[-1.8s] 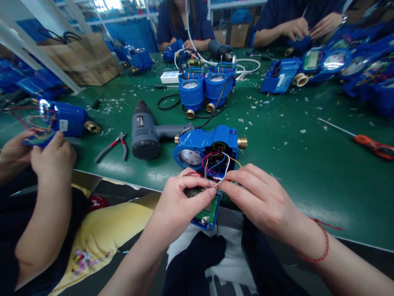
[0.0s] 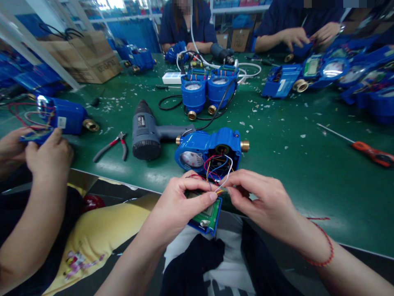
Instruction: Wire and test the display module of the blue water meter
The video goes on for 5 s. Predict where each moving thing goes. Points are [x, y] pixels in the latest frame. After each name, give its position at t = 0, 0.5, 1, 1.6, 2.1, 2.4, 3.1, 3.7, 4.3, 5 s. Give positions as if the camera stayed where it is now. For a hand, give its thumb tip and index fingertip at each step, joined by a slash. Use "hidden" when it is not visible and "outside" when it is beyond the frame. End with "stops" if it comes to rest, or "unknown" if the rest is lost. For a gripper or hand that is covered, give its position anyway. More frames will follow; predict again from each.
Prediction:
right hand: [230, 188]/[223, 192] [221, 190]/[221, 196] [241, 190]/[236, 187] [222, 191]/[220, 195] [222, 191]/[220, 192] [232, 185]/[228, 190] [222, 191]/[219, 193] [222, 193]/[222, 197] [225, 193]/[227, 200] [230, 186]/[230, 194]

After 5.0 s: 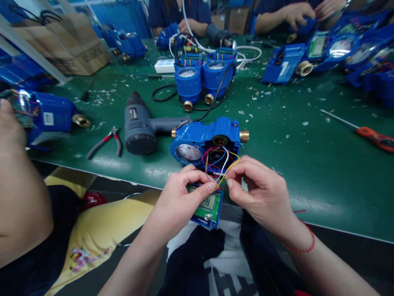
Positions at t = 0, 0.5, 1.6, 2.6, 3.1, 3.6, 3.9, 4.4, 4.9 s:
blue display module with green circuit board: [207, 206] [210, 203] [202, 204] [201, 205] [198, 204] [193, 196] [193, 201] [190, 197] [185, 194]
left hand: [216, 182]/[215, 193] [215, 181]/[216, 190] [216, 187]/[212, 196] [217, 188]/[213, 197] [213, 187]/[210, 196] [186, 173]/[187, 160] [171, 204]/[177, 174] [189, 215]/[172, 178] [173, 204]/[176, 177]
right hand: [229, 179]/[228, 187] [219, 185]/[219, 188] [227, 171]/[227, 180] [231, 181]/[226, 188] [241, 175]/[229, 177] [215, 181]/[215, 190] [216, 178]/[214, 186] [202, 185]/[204, 190] [226, 161]/[216, 177]

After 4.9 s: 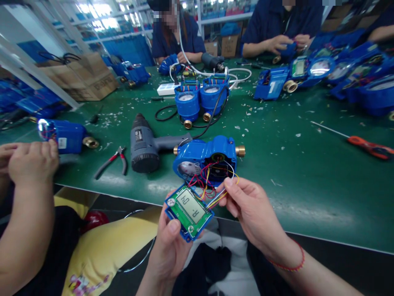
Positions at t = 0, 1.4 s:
right hand: [224, 178]/[217, 193] [212, 205]/[213, 209]

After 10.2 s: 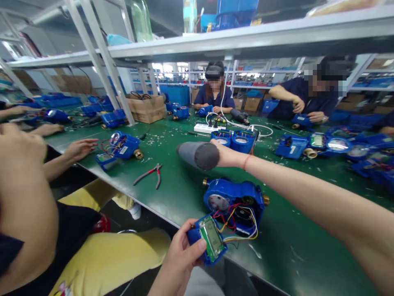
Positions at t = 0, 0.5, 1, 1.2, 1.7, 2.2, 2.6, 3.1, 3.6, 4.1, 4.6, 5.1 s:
blue display module with green circuit board: [208, 239] [215, 241] [223, 248] [225, 249] [243, 255] [241, 256] [239, 255] stops
bundle of colored wires: [240, 229] [243, 229] [252, 230] [252, 227] stops
gray heat gun: [199, 155] [185, 166] stops
left hand: [208, 237]/[204, 226] [207, 241]/[206, 226] [220, 252]/[216, 234] [225, 260]/[214, 241] [243, 238]/[249, 238] [245, 238]/[248, 239] [244, 237]/[246, 240] [243, 237]/[247, 241] [241, 236]/[244, 242] stops
right hand: [200, 162]/[199, 157] [233, 170]/[230, 172] [252, 237]/[248, 240] [251, 239]/[248, 247] [257, 234]/[255, 238] [256, 239]/[254, 240] [252, 239]/[253, 242] [252, 236]/[250, 239] stops

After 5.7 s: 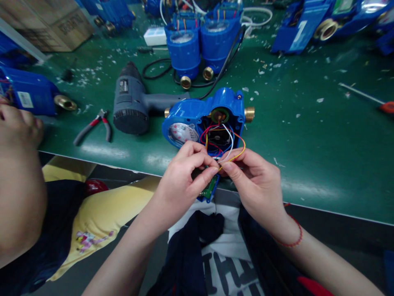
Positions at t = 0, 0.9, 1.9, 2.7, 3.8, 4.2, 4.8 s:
blue display module with green circuit board: [206, 184] [207, 186] [207, 186] [209, 188] [210, 190] [200, 185] [199, 181]
bundle of colored wires: [228, 152] [229, 152] [228, 152] [223, 152] [220, 149] [206, 157] [204, 156]
left hand: [214, 167]/[216, 171] [214, 166]/[218, 171] [213, 167]/[216, 174] [211, 165]/[214, 174] [213, 171]/[217, 174] [192, 164]/[192, 167] [195, 168]/[194, 172]
right hand: [223, 163]/[222, 168] [223, 164]/[221, 168] [221, 164]/[220, 168] [218, 165]/[216, 171] [216, 162]/[217, 169] [214, 172]/[215, 171] [203, 171]/[198, 170]

